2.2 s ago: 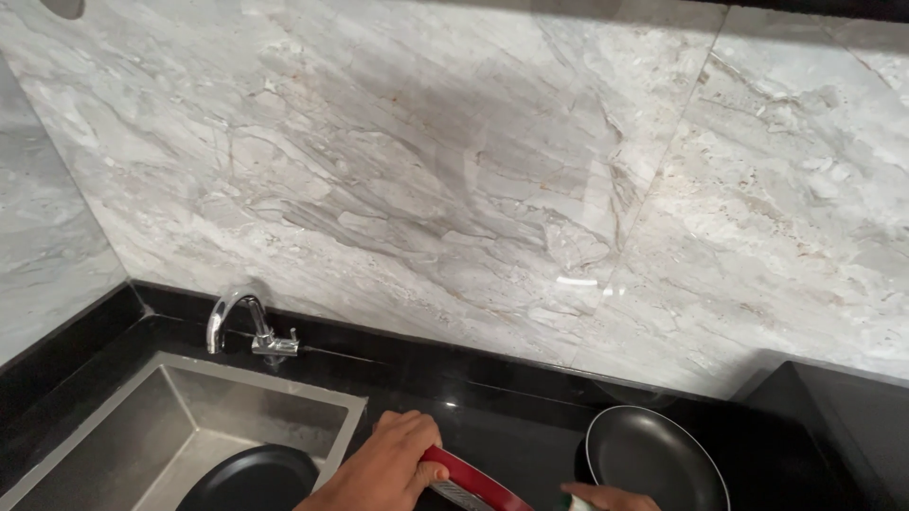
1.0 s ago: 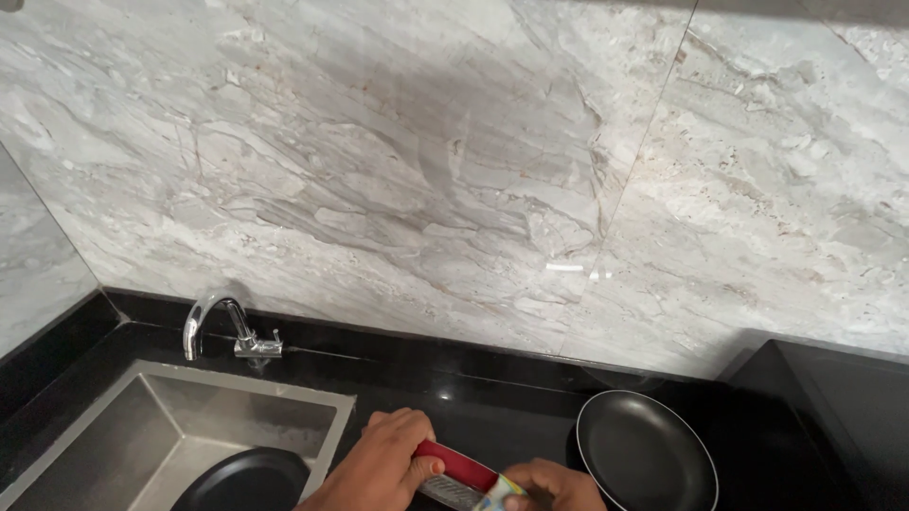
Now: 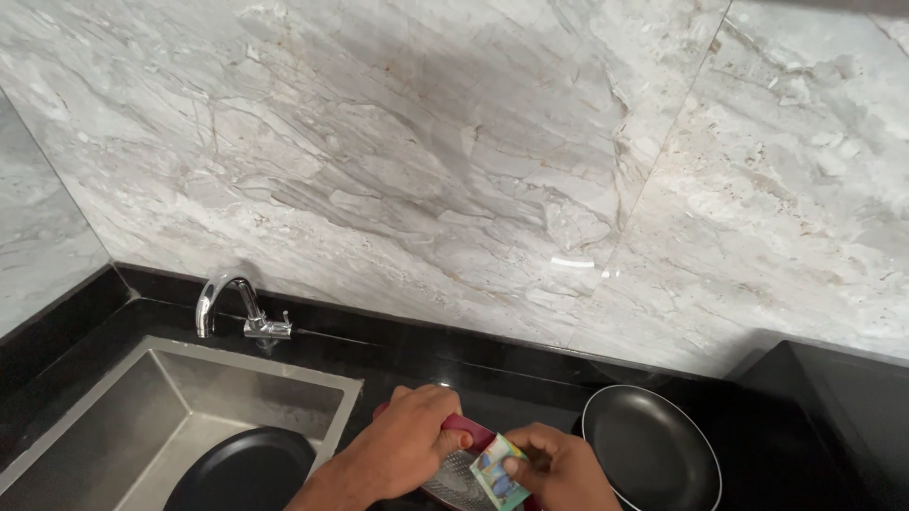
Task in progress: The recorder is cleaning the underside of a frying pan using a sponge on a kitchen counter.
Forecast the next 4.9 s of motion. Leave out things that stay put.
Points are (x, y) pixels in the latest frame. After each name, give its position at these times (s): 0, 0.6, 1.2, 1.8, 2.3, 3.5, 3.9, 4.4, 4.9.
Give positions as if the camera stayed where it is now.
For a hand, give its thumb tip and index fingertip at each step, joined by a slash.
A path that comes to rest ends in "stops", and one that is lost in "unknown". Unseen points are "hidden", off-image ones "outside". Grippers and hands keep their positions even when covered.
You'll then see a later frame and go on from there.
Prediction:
red frying pan: (457, 478) (464, 472) (448, 462) (458, 461) (454, 461) (446, 448) (447, 439) (455, 436) (460, 438)
sponge with colorful label: (500, 473) (520, 466) (512, 463) (529, 462) (497, 442) (499, 445) (493, 437) (507, 432) (514, 436)
left hand: (470, 442)/(450, 432) (476, 442)/(456, 430) (431, 435)/(417, 422) (443, 434)/(435, 420) (447, 431)/(442, 415) (442, 428)/(431, 417) (445, 431)/(436, 419) (439, 434)/(434, 422) (449, 432)/(436, 417)
right hand: (509, 466)/(502, 452) (526, 455)/(519, 448) (517, 457)/(512, 448) (532, 456)/(523, 441) (503, 438)/(489, 401) (501, 420)/(509, 424) (493, 423)/(495, 409) (509, 427)/(511, 424) (509, 428)/(515, 426)

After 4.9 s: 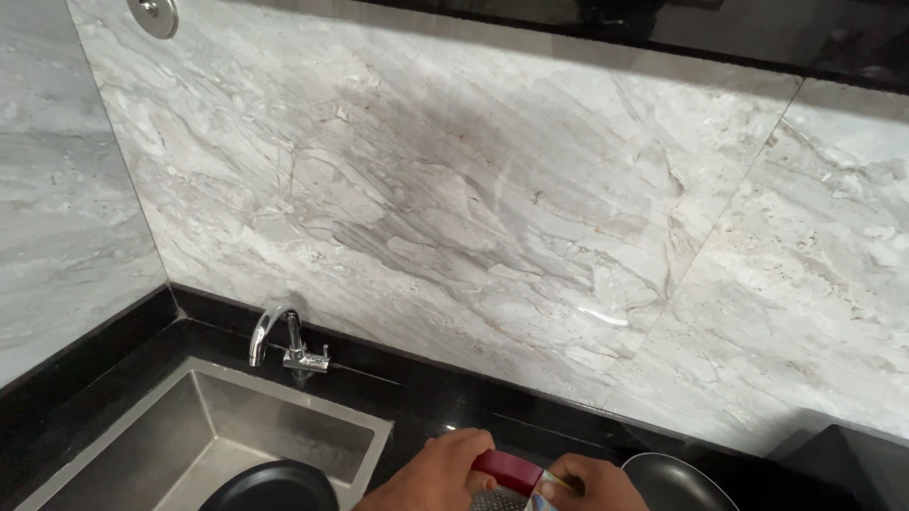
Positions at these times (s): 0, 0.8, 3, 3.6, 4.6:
red frying pan: (501, 490) (496, 476) (474, 471) (487, 473) (475, 474)
sponge with colorful label: (547, 494) (541, 475) (523, 475) (547, 482) (531, 478)
left hand: (490, 482)/(478, 464) (494, 491)/(487, 467) (461, 484)/(443, 461) (462, 478)/(446, 463) (465, 482)/(452, 465)
right hand: (542, 484)/(547, 483) (533, 480)/(538, 476) (514, 482)/(518, 470) (540, 484)/(541, 487) (523, 475)/(524, 473)

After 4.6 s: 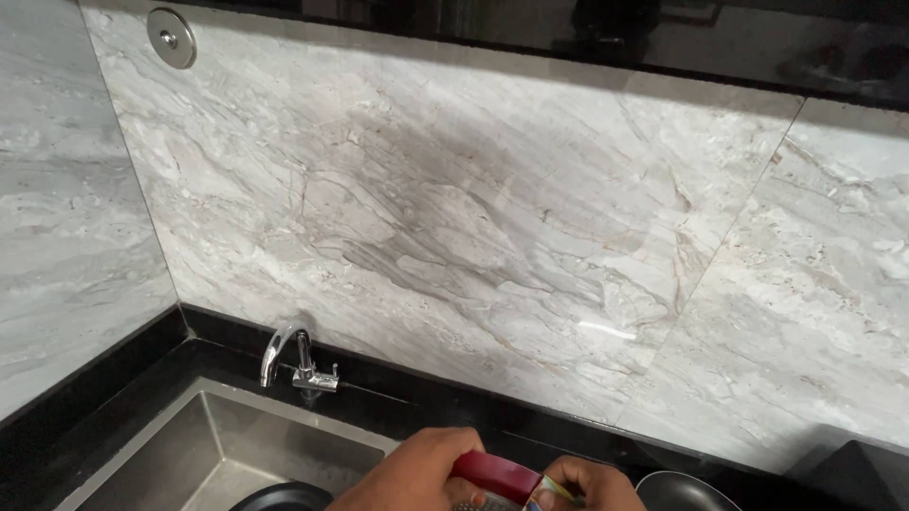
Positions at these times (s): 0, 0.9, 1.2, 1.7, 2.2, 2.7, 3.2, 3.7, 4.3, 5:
red frying pan: (494, 490) (491, 489) (489, 486) (503, 485) (497, 491) (500, 491) (503, 497) (504, 496) (510, 503) (518, 489)
sponge with colorful label: (548, 495) (571, 495) (560, 494) (581, 492) (574, 495) (584, 497) (596, 499) (585, 494) (589, 492) (605, 484)
left hand: (485, 499)/(471, 481) (470, 488)/(454, 467) (470, 483)/(454, 464) (490, 480)/(475, 453) (493, 477)/(479, 449) (490, 471)/(474, 444) (495, 471)/(477, 431) (494, 467)/(479, 428) (498, 471)/(481, 439) (468, 461)/(454, 444)
right hand: (540, 492)/(541, 491) (567, 488)/(565, 498) (562, 487)/(556, 488) (579, 481)/(578, 491) (563, 478)/(560, 482) (574, 482)/(574, 490) (582, 479)/(579, 487) (571, 474)/(569, 480) (565, 459)/(572, 477) (584, 449)/(589, 467)

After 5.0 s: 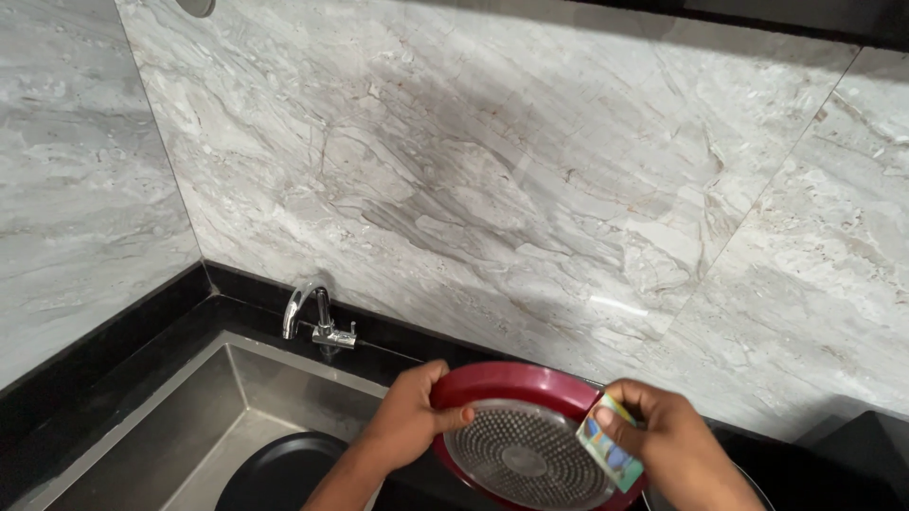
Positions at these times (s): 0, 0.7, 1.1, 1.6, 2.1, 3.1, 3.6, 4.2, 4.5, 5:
red frying pan: (524, 444) (539, 432) (542, 430) (543, 426) (539, 431) (539, 429) (541, 428) (551, 428) (557, 432) (573, 438)
sponge with colorful label: (611, 443) (638, 427) (643, 422) (649, 424) (630, 422) (642, 421) (629, 416) (652, 419) (658, 423) (654, 413)
left hand: (477, 417)/(464, 400) (506, 397)/(482, 378) (514, 396)/(487, 376) (519, 392)/(489, 370) (523, 396)/(499, 371) (523, 392)/(501, 367) (523, 390)/(498, 368) (539, 391)/(515, 370) (543, 397)/(519, 371) (557, 403)/(528, 375)
right hand: (592, 409)/(596, 427) (616, 399)/(612, 385) (623, 397)/(611, 384) (626, 391)/(619, 389) (608, 388)/(602, 386) (619, 383)/(600, 383) (616, 383)/(609, 385) (629, 381)/(620, 384) (638, 383)/(633, 388) (634, 373)/(624, 379)

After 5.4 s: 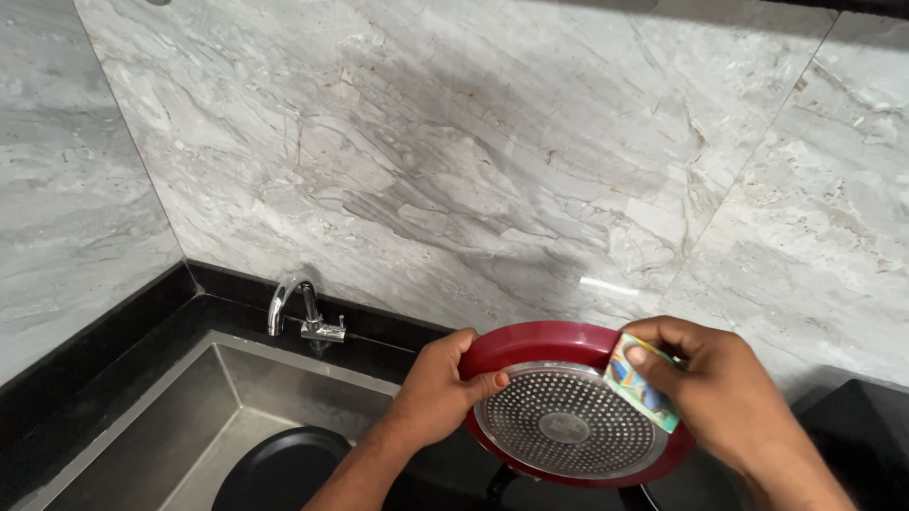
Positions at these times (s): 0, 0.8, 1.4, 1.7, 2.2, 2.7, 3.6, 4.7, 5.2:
red frying pan: (568, 413) (541, 430) (532, 445) (528, 450) (528, 458) (529, 463) (526, 464) stops
sponge with colorful label: (642, 382) (639, 420) (620, 439) (615, 445) (606, 455) (611, 468) (606, 475) (597, 473) (582, 473)
left hand: (509, 379)/(497, 368) (520, 396)/(496, 377) (526, 413)/(502, 391) (529, 418)/(506, 394) (535, 427)/(513, 405) (532, 440)/(513, 415) (538, 448)/(512, 426) (499, 446)/(479, 436) (516, 457)/(490, 438)
right hand: (622, 347)/(616, 352) (624, 386)/(619, 391) (616, 416)/(599, 401) (607, 419)/(601, 412) (601, 431)/(591, 418) (603, 447)/(594, 435) (599, 448)/(588, 441) (591, 459)/(589, 457) (572, 465)/(570, 450)

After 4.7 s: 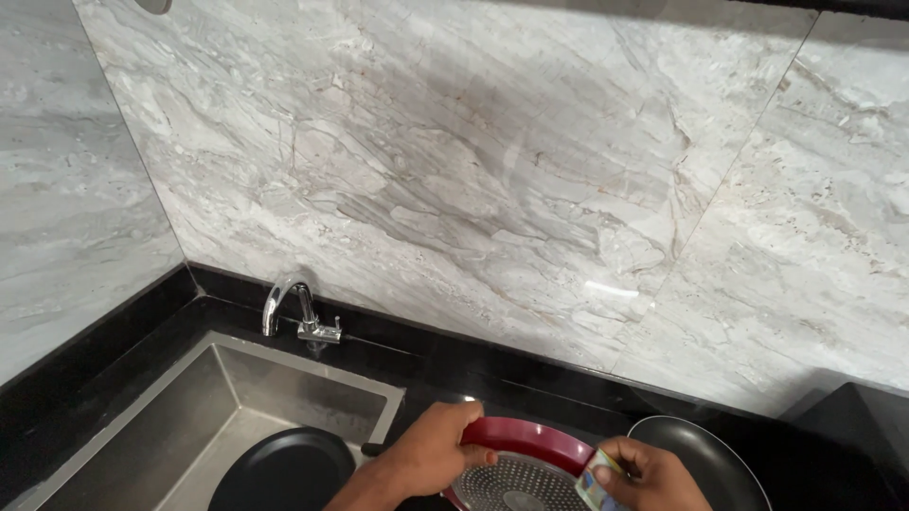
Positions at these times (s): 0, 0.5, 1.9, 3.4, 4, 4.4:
sponge with colorful label: (601, 483) (586, 483) (600, 484) (578, 480) (593, 480) (604, 483)
left hand: (500, 458)/(480, 447) (516, 469)/(491, 450) (515, 473)/(492, 455) (518, 475)/(500, 456) (469, 475)/(459, 453) (473, 474)/(470, 471)
right hand: (595, 468)/(594, 466) (575, 475)/(573, 459) (591, 474)/(587, 468) (565, 466)/(566, 451) (588, 468)/(583, 464) (607, 468)/(594, 460)

